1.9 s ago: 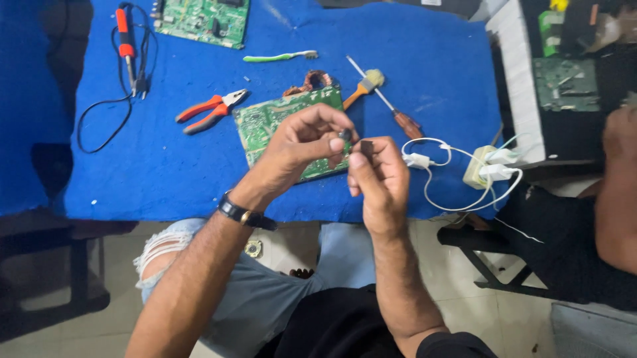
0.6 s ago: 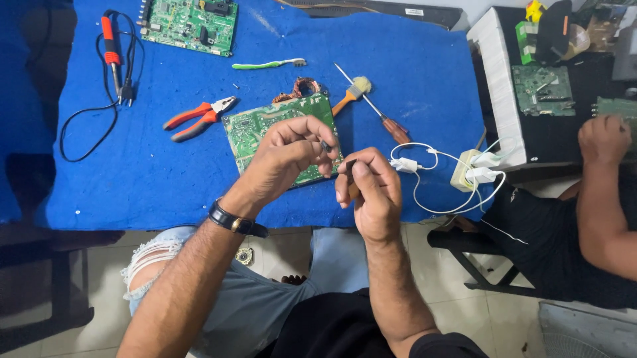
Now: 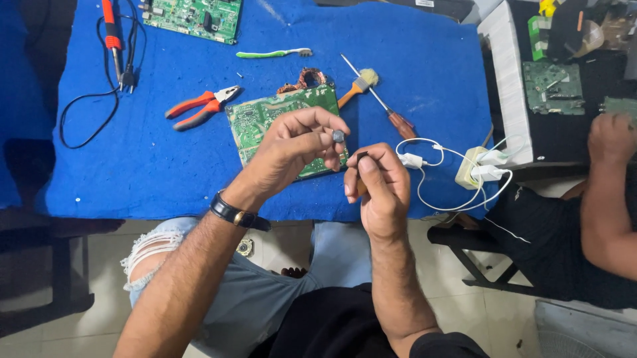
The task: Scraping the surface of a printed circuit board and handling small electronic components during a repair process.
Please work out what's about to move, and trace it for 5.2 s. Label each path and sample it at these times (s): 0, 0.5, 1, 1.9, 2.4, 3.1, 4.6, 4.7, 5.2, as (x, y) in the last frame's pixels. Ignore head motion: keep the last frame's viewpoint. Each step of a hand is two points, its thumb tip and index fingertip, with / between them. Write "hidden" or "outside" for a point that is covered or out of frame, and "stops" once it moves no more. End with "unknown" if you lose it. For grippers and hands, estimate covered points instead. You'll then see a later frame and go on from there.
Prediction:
small gray electronic component: (338, 136) (344, 144) (345, 133) (350, 146) (351, 149) (344, 143) (352, 146) stops
left hand: (332, 137)/(347, 126) (339, 135)/(352, 134) (338, 133)/(348, 122) (345, 146)/(352, 131) (347, 146)/(353, 135) (344, 136)/(349, 135) (351, 141)/(356, 134) (350, 141)/(354, 131) (345, 139)/(354, 131)
right hand: (364, 159)/(349, 164) (368, 156)/(354, 161) (364, 154)/(351, 159) (345, 156)/(349, 155) (338, 158)/(349, 161) (331, 147)/(339, 155) (343, 150)/(350, 154) (342, 150)/(347, 154) (345, 151)/(346, 160)

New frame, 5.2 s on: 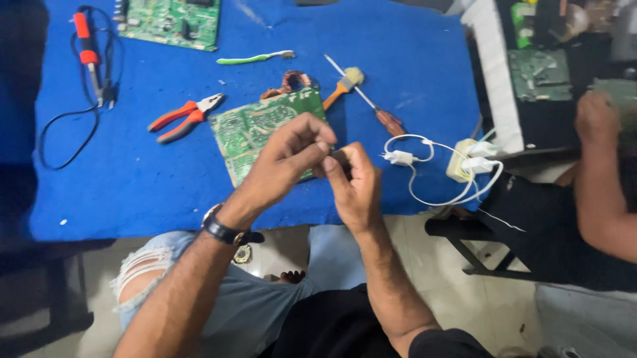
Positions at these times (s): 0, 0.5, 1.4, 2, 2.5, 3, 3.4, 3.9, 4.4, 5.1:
small gray electronic component: (330, 150) (330, 142) hidden hidden hidden hidden hidden hidden (215, 141) (215, 141)
small dark scraping blade: (340, 157) (348, 163) (348, 153) (342, 160) (340, 161) hidden hidden hidden hidden (361, 150)
left hand: (326, 144)/(335, 135) (324, 135)/(335, 127) (296, 121)/(303, 107) (291, 132)/(295, 121) (194, 123)/(209, 118) (203, 134)/(207, 131) (206, 137)/(212, 131) (207, 140)/(219, 131) (198, 142)/(191, 124) (190, 131)/(206, 122)
right hand: (327, 156)/(330, 164) (332, 155)/(338, 165) (356, 147)/(343, 156) (350, 152)/(339, 160) (344, 154)/(343, 163) (465, 299)/(465, 311) (435, 273)/(443, 276) (400, 241)/(421, 250) (361, 159)/(363, 160) (356, 145)/(355, 150)

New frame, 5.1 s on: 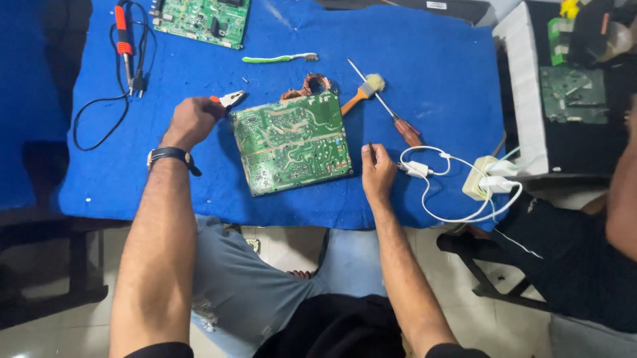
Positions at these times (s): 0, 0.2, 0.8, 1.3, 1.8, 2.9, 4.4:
left hand: (208, 119)/(223, 111) (190, 101)/(209, 84) (210, 90)/(231, 81) (212, 142)/(215, 135) (215, 138)/(222, 133) (227, 131)/(229, 130) (246, 107)/(237, 103)
right hand: (367, 147)/(366, 152) (367, 146)/(366, 153) (363, 151)/(363, 153) (370, 159)/(366, 162) (380, 166)/(369, 165) (405, 157)/(389, 145) (352, 154)/(350, 161)

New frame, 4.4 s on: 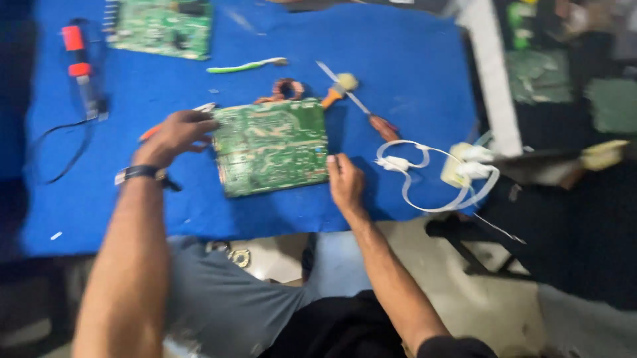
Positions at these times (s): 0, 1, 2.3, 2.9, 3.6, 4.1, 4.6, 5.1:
small dark scraping blade: hidden hidden hidden (296, 146) (288, 146) (291, 151) (333, 156) (331, 157)
left hand: (218, 124)/(210, 119) (223, 140)/(217, 134) (219, 138)/(213, 142) (218, 138)/(210, 147) (216, 139)/(211, 148) (217, 136)/(212, 146) (218, 148)/(210, 155) (215, 156)/(213, 156)
right hand: (333, 159)/(332, 166) (330, 159)/(334, 167) (322, 170)/(320, 159) (300, 150)/(300, 144) (291, 152)/(291, 146) (294, 156)/(296, 148) (333, 160)/(336, 155) (333, 162)/(335, 157)

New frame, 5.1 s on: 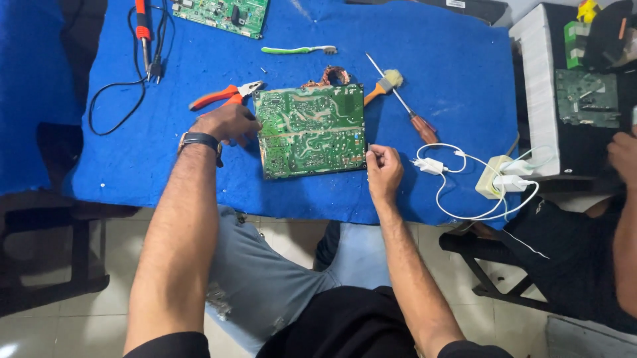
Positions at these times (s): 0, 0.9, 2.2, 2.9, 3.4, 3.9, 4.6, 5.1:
left hand: (260, 129)/(256, 130) (247, 107)/(253, 94) (259, 122)/(257, 115) (241, 112)/(241, 110) (222, 110)/(217, 110) (229, 118)/(225, 113) (254, 118)/(254, 116) (243, 124)/(245, 123)

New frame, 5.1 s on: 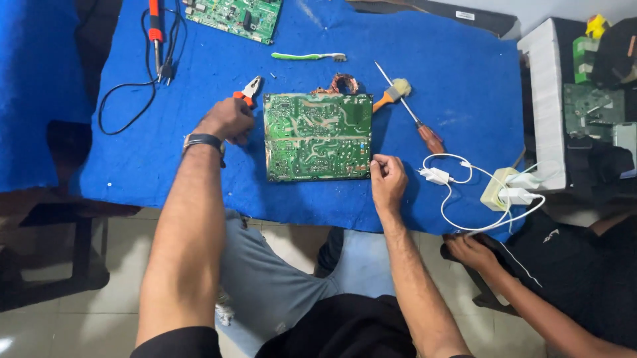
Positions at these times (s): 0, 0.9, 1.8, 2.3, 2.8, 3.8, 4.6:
left hand: (250, 127)/(253, 125) (252, 117)/(259, 110) (142, 55)/(209, 43) (138, 55)/(206, 43) (141, 59)/(197, 54) (148, 53)/(194, 56) (149, 53)/(195, 56)

